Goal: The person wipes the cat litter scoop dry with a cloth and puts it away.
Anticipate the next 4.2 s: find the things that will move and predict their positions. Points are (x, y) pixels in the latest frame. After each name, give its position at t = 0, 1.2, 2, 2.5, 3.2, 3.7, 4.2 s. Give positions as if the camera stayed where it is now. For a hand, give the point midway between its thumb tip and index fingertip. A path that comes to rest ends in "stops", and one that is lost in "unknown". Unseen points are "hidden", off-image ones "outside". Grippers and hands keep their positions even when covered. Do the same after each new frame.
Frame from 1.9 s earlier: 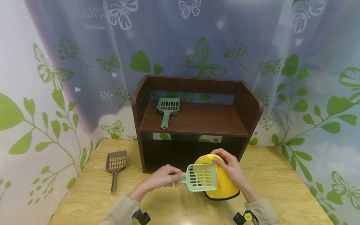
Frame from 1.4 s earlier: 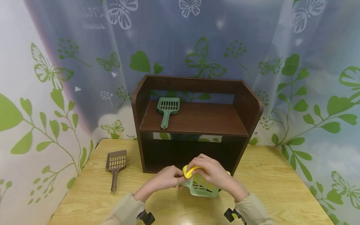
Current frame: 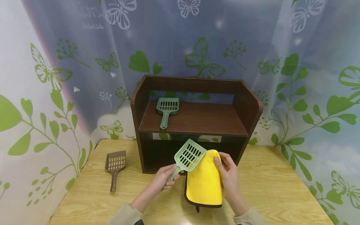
light green litter scoop: (188, 158) (195, 158) (196, 159) (200, 140) (198, 108) (197, 109) (195, 110)
yellow cloth with black trim: (205, 180) (203, 179) (210, 181) (211, 181) (212, 181) stops
left hand: (180, 166) (188, 165) (186, 165) (188, 148) (192, 117) (196, 115) (197, 115)

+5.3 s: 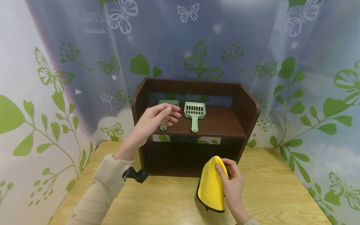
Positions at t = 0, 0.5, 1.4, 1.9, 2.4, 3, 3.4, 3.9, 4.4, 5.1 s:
brown litter scoop: (116, 165) (116, 165) (116, 165) (115, 166) (115, 166) (115, 165) (116, 166) (119, 174) (136, 177) (160, 171)
left hand: (176, 109) (134, 111) (113, 159) (115, 172) (120, 171) (118, 170) (116, 172) (116, 180) (129, 183) (154, 175)

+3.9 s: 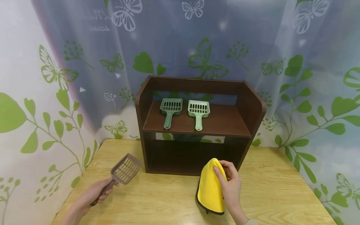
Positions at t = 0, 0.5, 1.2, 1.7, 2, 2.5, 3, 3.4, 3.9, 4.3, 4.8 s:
brown litter scoop: (123, 172) (140, 175) (164, 170) (179, 163) (188, 165) (193, 164) (194, 165) (198, 167) (195, 163) (198, 167) (199, 168)
yellow cloth with black trim: (211, 186) (212, 186) (217, 186) (223, 175) (219, 167) (208, 175) (221, 161) (213, 178) (214, 187) (220, 176) (214, 181)
left hand: (120, 178) (133, 181) (157, 173) (172, 167) (181, 169) (188, 167) (192, 170) (190, 171) (185, 169) (187, 172) (193, 171)
right hand: (214, 162) (215, 161) (219, 161) (226, 151) (223, 145) (196, 157) (195, 159) (207, 153) (211, 165) (216, 154) (201, 159)

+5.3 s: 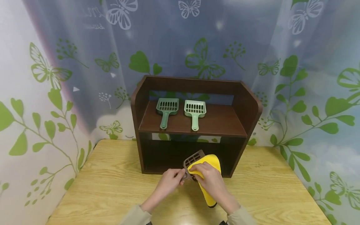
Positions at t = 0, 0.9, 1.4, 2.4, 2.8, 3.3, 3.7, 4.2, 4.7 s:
brown litter scoop: (191, 164) (192, 162) (199, 167) (197, 165) (200, 176) (200, 184) (201, 187) (196, 181) (195, 165)
yellow cloth with black trim: (210, 164) (218, 182) (208, 188) (208, 186) (218, 182) (221, 188) (196, 174) (220, 183) (206, 182)
left hand: (185, 172) (182, 167) (189, 170) (186, 168) (186, 177) (184, 181) (184, 182) (181, 179) (184, 168)
right hand: (192, 171) (218, 159) (218, 160) (217, 159) (213, 153) (198, 163) (190, 169) (207, 158) (215, 156)

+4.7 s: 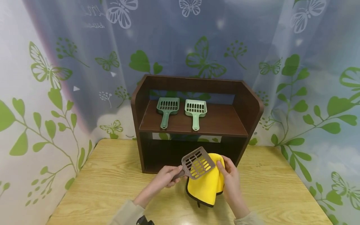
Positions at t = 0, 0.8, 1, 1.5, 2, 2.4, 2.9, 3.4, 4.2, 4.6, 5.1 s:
brown litter scoop: (196, 165) (195, 155) (196, 155) (197, 160) (198, 163) (197, 162) (209, 158) (217, 142) (223, 107) (224, 110) (225, 113)
yellow cloth with black trim: (207, 182) (192, 185) (193, 185) (205, 178) (220, 176) (235, 184) (242, 196) (235, 199) (233, 200) stops
left hand: (184, 168) (188, 163) (189, 163) (189, 166) (188, 168) (187, 166) (195, 161) (204, 148) (219, 117) (225, 116) (229, 121)
right hand: (216, 156) (202, 166) (203, 166) (216, 157) (229, 154) (240, 160) (241, 172) (231, 177) (228, 179) (226, 179) (224, 185)

